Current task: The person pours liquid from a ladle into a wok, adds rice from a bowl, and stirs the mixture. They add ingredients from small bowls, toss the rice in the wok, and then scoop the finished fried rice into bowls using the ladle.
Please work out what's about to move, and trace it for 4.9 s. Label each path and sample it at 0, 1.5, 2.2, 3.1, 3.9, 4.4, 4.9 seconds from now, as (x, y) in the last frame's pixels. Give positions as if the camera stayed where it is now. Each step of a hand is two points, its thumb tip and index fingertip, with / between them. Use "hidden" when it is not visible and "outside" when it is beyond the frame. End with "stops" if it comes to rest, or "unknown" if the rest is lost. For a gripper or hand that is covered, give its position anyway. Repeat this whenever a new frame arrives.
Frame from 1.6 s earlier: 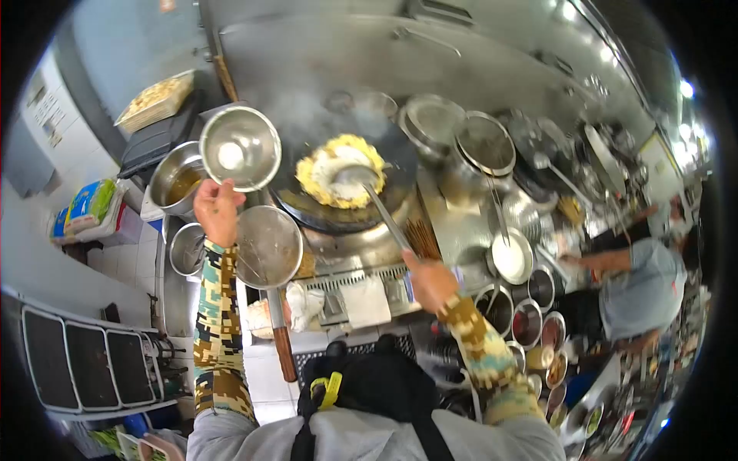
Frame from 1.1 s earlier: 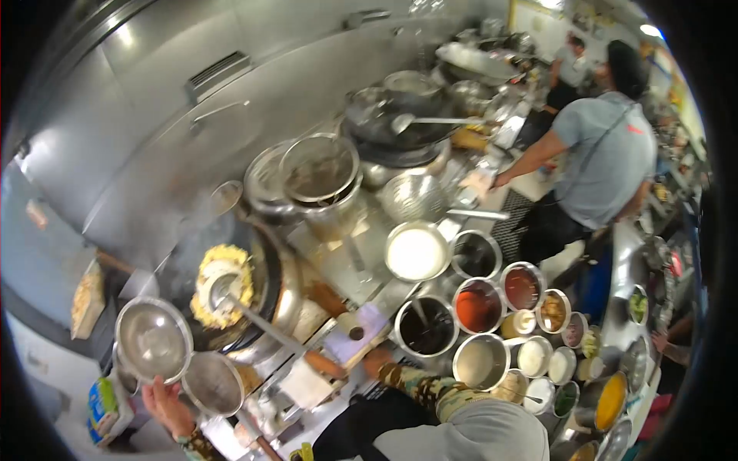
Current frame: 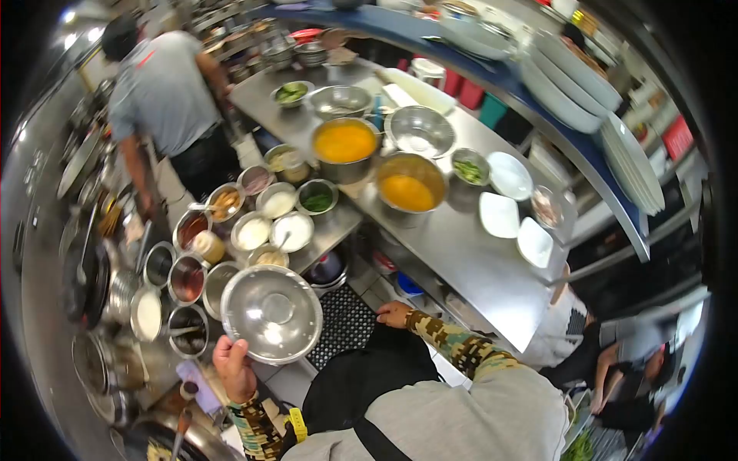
steel mixing bowl: (271, 313) (224, 430) outside (149, 450) (474, 228) (528, 197) (553, 197)
long steel ladle with wooden handle: (180, 436) (180, 436) (142, 451) hidden hidden hidden hidden
left hand: (240, 341)/(240, 344) (247, 457)/(249, 455) outside outside (452, 236)/(445, 241) (423, 260)/(418, 268) (500, 244)/(503, 226)
right hand: (377, 318)/(377, 314) (219, 394)/(215, 391) (179, 445)/(158, 442) (226, 453)/(209, 449) (509, 231)/(506, 231) (542, 209)/(540, 211) (540, 232)/(539, 238)

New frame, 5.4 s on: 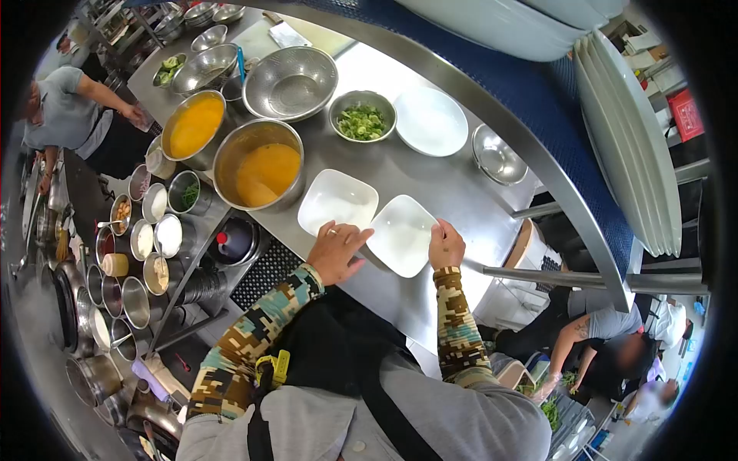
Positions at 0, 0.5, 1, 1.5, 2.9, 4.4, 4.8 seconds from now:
long steel ladle with wooden handle: hidden hidden hidden (153, 444) (150, 454) (150, 455) (144, 457)
crumpled white cloth: (226, 453) (226, 453) (226, 453) (226, 453) (221, 453) (170, 457) outside
round white plate: (430, 121) (428, 142) (424, 164) (424, 164) hidden hidden hidden
left hand: (360, 262)/(370, 231) (327, 272)/(317, 242) (254, 322)/(240, 311) (228, 397)/(225, 398) (224, 451)/outside (163, 458)/(163, 456) (161, 460)/outside
right hand: (436, 226)/(439, 222) (414, 180)/(423, 175) (386, 208)/(396, 195) (210, 342)/(220, 337) (148, 440)/(141, 443) (145, 437)/(139, 440) (125, 435)/(126, 442)

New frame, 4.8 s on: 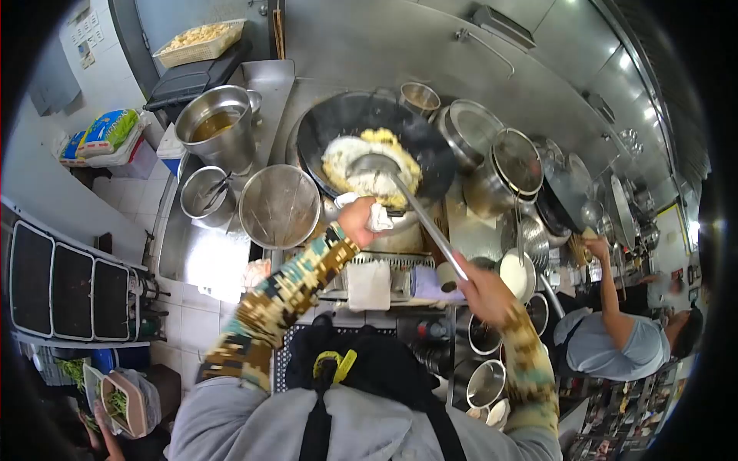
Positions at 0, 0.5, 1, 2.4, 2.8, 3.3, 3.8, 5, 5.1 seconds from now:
long steel ladle with wooden handle: (417, 210) (445, 192) (455, 95) (422, 104) (434, 106) (436, 124) (425, 96) (419, 103) (467, 95)
black wok: (375, 152) (376, 151) (373, 144) (372, 177) (372, 184) (376, 170) (375, 144) (372, 157) (370, 175)
crumpled white cloth: (374, 214) (371, 208) (380, 207) (358, 263) (352, 272) (361, 240) (374, 208) (362, 241) (360, 248)
left hand: (386, 224)/(384, 210) (376, 194)/(378, 195) (381, 194)/(383, 199) (375, 257)/(381, 256) (370, 266)/(374, 266) (366, 241)/(369, 243) (376, 193)/(378, 198) (375, 244)/(378, 245) (373, 241)/(378, 236)
right hand: (466, 281)/(460, 252) (560, 239)/(500, 210) (521, 9)/(522, 34) (457, 26)/(459, 36) (470, 30)/(471, 27) (452, 38)/(454, 50) (432, 21)/(435, 22) (456, 34)/(456, 43) (500, 10)/(501, 9)

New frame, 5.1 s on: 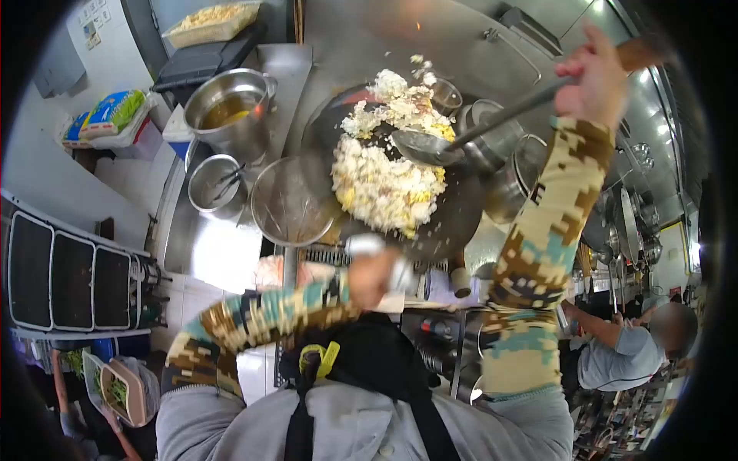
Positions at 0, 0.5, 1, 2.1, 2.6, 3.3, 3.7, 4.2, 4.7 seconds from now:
long steel ladle with wooden handle: (513, 111) (459, 144) (447, 127) (437, 107) (446, 123) (456, 122) (464, 118) (498, 115) (476, 144)
black wok: (393, 175) (396, 163) (395, 161) (395, 143) (395, 140) (406, 140) (400, 159) (394, 186) (398, 174)
crumpled white cloth: (384, 256) (393, 227) (388, 242) (392, 211) (393, 210) (391, 210) (381, 251) (385, 279) (408, 237)
left hand: (399, 250)/(404, 244) (397, 242)/(401, 238) (397, 234)/(401, 234) (399, 196)/(400, 203) (400, 199)/(399, 201) (397, 202)/(403, 203) (392, 249)/(396, 245) (399, 269)/(396, 267) (409, 240)/(413, 241)
right hand: (563, 32)/(561, 29) (508, 45)/(504, 42) (478, 46)/(483, 59) (463, 46)/(465, 47) (480, 61)/(484, 72) (495, 63)/(492, 71) (517, 43)/(513, 47) (537, 37)/(527, 35) (515, 44)/(512, 47)

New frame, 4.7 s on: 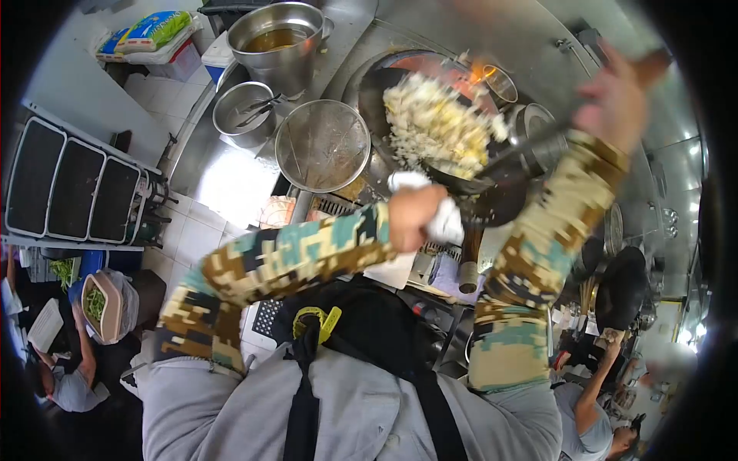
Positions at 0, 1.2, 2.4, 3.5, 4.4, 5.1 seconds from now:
long steel ladle with wooden handle: (536, 138) (513, 91) (538, 69) (535, 92) (553, 102) (527, 109)
black wok: (444, 144) (446, 115) (448, 110) (457, 109) (430, 154) (443, 144)
crumpled white cloth: (436, 213) (429, 184) (426, 182) (420, 179) (390, 243) (397, 229)
left hand: (437, 216)/(440, 219) (437, 174)/(439, 177) (433, 171)/(433, 172) (428, 169)/(431, 172) (414, 237)/(412, 243) (415, 226)/(421, 229)
right hand: (602, 56)/(599, 57) (552, 43)/(546, 44) (551, 25)/(551, 32) (554, 36)/(553, 46) (628, 61)/(628, 61) (569, 52)/(569, 56)

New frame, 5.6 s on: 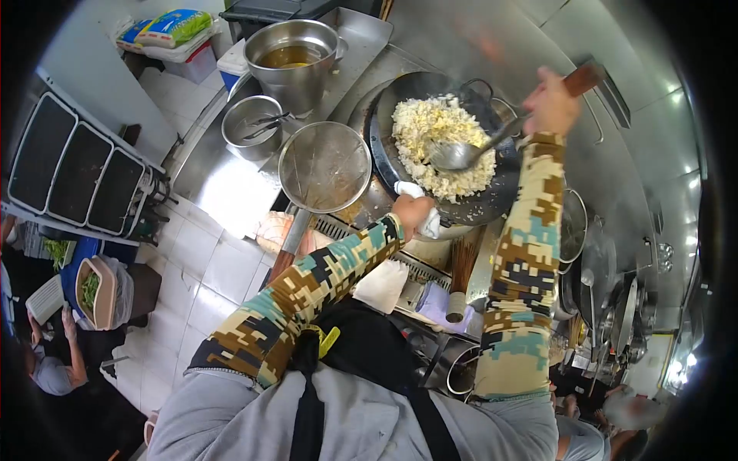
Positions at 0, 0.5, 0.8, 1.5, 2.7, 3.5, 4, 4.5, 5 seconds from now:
long steel ladle with wooden handle: (510, 129) (511, 147) (495, 141) (548, 156) (553, 145) (497, 161) (519, 142) (527, 151) (525, 122)
black wok: (450, 148) (447, 145) (446, 143) (452, 144) (454, 144) (437, 166) (441, 174) (442, 175) (449, 146)
crumpled white cloth: (424, 214) (423, 213) (423, 213) (421, 212) (418, 211) (421, 229) (391, 256) (396, 254) (423, 214)
left hand: (430, 201)/(429, 211) (431, 200)/(426, 211) (429, 201)/(427, 213) (428, 199)/(429, 205) (424, 206)/(422, 206) (415, 243)/(417, 244) (408, 257)/(410, 258) (409, 243)/(412, 251) (429, 197)/(426, 210)
right hand: (545, 74)/(547, 78) (557, 102)/(558, 113) (525, 103)/(527, 114) (564, 82)/(566, 91) (591, 123)/(586, 125) (577, 86)/(579, 93) (578, 83)/(576, 89) (568, 85)/(567, 95) (554, 56)/(557, 55)

